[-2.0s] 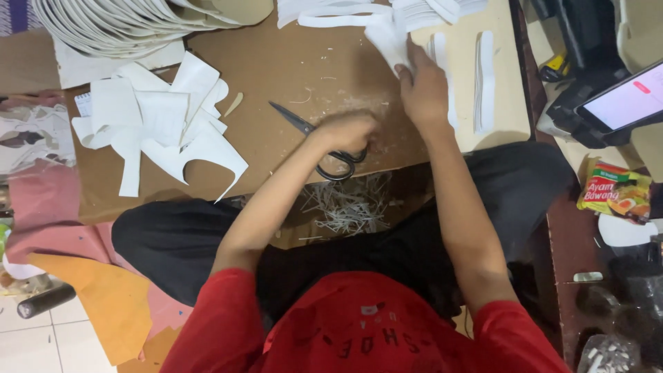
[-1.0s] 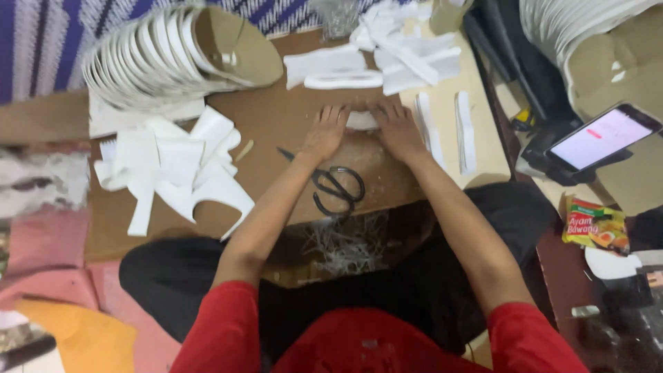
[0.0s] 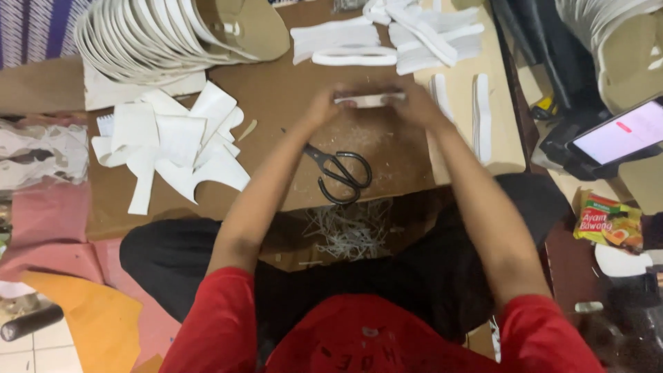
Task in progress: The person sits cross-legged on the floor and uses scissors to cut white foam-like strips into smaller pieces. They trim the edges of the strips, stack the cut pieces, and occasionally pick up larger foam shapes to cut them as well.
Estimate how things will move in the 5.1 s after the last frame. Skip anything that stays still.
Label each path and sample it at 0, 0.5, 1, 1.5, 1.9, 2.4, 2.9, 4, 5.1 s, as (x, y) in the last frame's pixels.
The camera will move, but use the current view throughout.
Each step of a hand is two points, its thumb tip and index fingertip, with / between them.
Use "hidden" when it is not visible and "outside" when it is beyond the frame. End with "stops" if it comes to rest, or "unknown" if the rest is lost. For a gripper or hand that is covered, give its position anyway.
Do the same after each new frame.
stack of white foam strips: (482, 117) (482, 117) (482, 117) (482, 117) (470, 123) (469, 127) (437, 114) (380, 138) (480, 107)
left hand: (353, 104)/(350, 94) (341, 113)/(347, 97) (335, 114)/(344, 104) (352, 117)/(358, 86) (434, 135)/(428, 129) (430, 132)/(430, 123) (421, 106)/(431, 87) (371, 125)/(366, 87) (444, 121)/(437, 131)
right hand: (383, 100)/(384, 87) (392, 112)/(386, 84) (403, 109)/(395, 103) (490, 100)/(496, 103) (470, 122)/(476, 126) (471, 125)/(479, 126) (438, 117)/(422, 113) (391, 137)/(379, 139) (482, 105)/(481, 106)

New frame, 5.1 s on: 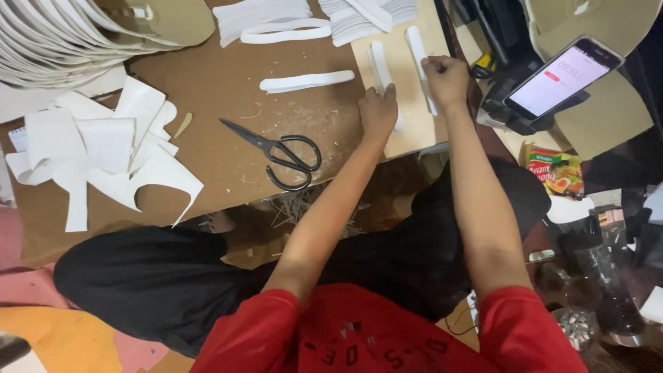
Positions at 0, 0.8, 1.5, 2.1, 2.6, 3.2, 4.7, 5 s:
stack of white foam strips: (307, 81) (307, 81) (307, 81) (307, 81) (296, 75) (300, 79) (380, 75) (383, 75)
stack of white foam strips: (382, 75) (393, 67) (419, 60) (419, 56) (416, 68) (416, 68) (408, 63) (410, 68)
left hand: (390, 88)/(386, 98) (392, 79)/(392, 94) (416, 69)/(416, 81) (415, 66)/(413, 83) (286, 96)/(297, 93) (300, 79)/(303, 83) (385, 82)/(371, 81) (390, 93)/(367, 79)
right hand: (428, 62)/(428, 64) (431, 59)/(433, 60) (432, 60)/(434, 55) (436, 56)/(434, 55) (331, 89)/(323, 57) (326, 95)/(325, 82) (415, 84)/(421, 77) (423, 78)/(428, 70)

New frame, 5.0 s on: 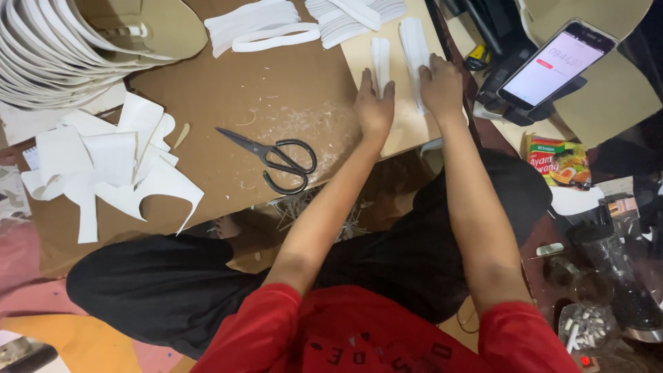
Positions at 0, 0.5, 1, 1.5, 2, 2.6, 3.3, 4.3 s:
stack of white foam strips: (381, 70) (376, 73) (381, 69) (395, 57) (399, 60) hidden hidden (370, 95)
stack of white foam strips: (418, 60) (416, 63) (420, 61) (420, 62) (420, 61) (388, 85) stops
stack of white foam strips: (409, 62) (406, 65) (410, 63) (410, 64) (411, 63) (394, 74) (355, 101) (355, 101)
pair of white foam strips: hidden hidden hidden hidden hidden outside (282, 16) (288, 112)
left hand: (391, 88)/(367, 74) (389, 90)/(368, 72) (383, 89)/(375, 72) (397, 76)/(390, 60) (392, 76)/(385, 58) (328, 61)/(334, 48) (288, 37)/(298, 19) (276, 119)/(278, 108)
right hand: (425, 70)/(430, 61) (425, 69)/(430, 63) (429, 65)/(430, 57) (430, 68)/(428, 57) (434, 64)/(437, 50) (345, 20)/outside (302, 36)/(298, 8) (285, 129)/(298, 110)

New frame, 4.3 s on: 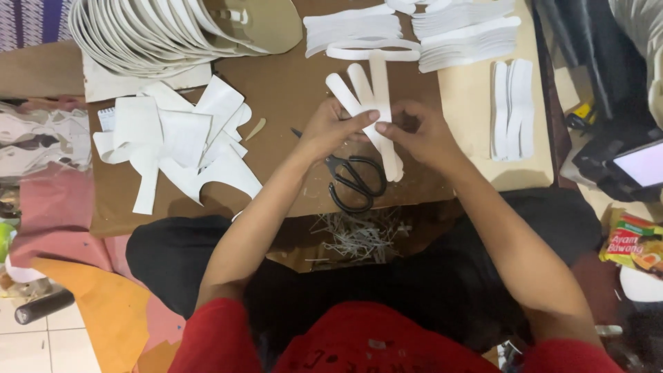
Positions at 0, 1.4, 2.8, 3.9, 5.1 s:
pair of white foam strips: (379, 114) (412, 108) (417, 127) stops
thick bundle of white foam strips: (467, 49) (467, 49) (452, 2) (364, 141) (389, 125)
left hand: (376, 115)/(373, 108) (368, 54)/(352, 50) (432, 20)/outside (364, 102)/(370, 101) (327, 97)/(312, 94)
right hand: (378, 127)/(389, 115) (410, 108)/(430, 95) (463, 48)/(464, 28) (378, 121)/(360, 136) (396, 104)/(380, 115)

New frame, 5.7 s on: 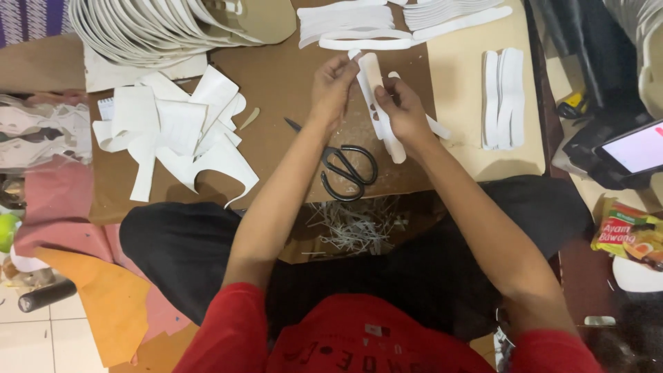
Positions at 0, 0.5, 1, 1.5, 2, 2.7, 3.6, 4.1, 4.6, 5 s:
thick bundle of white foam strips: (383, 108) (365, 105) (366, 106) (355, 114) (354, 121) (369, 96) (381, 60) (376, 62) (372, 68) (369, 69)
few white foam strips: (462, 23) (462, 23) (462, 23) (473, 23) (449, 37) (460, 34) (448, 31) (445, 31) (470, 32) (528, 3)
left hand: (355, 66)/(358, 60) (361, 77)/(363, 65) (350, 71)/(363, 68) (342, 82)/(355, 80) (341, 86)/(352, 87) (377, 65)/(386, 65) (406, 28)/(406, 30) (392, 28)/(392, 30) (386, 35)/(385, 34) (384, 33)/(381, 29)
right hand: (379, 90)/(374, 90) (366, 101)/(376, 88) (367, 88)/(365, 116) (447, 43)/(439, 31) (452, 44)/(437, 30) (459, 39)/(448, 32) (465, 34)/(455, 36) (464, 34)/(455, 31) (476, 29)/(461, 24) (511, 7)/outside

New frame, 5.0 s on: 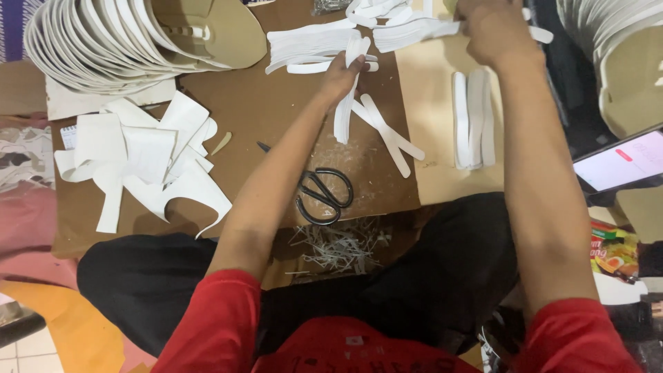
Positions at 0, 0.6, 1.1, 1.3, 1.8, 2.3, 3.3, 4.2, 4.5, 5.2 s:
thick bundle of white foam strips: (348, 91) (317, 109) (316, 120) (321, 128) (347, 131) (363, 130) (366, 133) (365, 142) (398, 122) (435, 39)
few white foam strips: (487, 29) (335, 128) (309, 157) (338, 166) hidden hidden hidden hidden hidden hidden
left hand: (360, 58)/(357, 55) (295, 70)/(313, 55) (303, 85)/(315, 81) (308, 90)/(320, 96) (335, 95)/(332, 109) (351, 93)/(363, 98) (352, 98)/(352, 47) (360, 134)/(364, 126) (374, 119)/(374, 121) (402, 53)/(408, 40)
right hand: (473, 32)/(461, 26) (343, 121)/(342, 103) (325, 131)/(338, 134) (350, 125)/(358, 142) (351, 114)/(363, 110) (361, 105)/(371, 90) (373, 127)/(354, 143) (389, 149)/(394, 151) (423, 131)/(411, 110) (463, 43)/(459, 20)

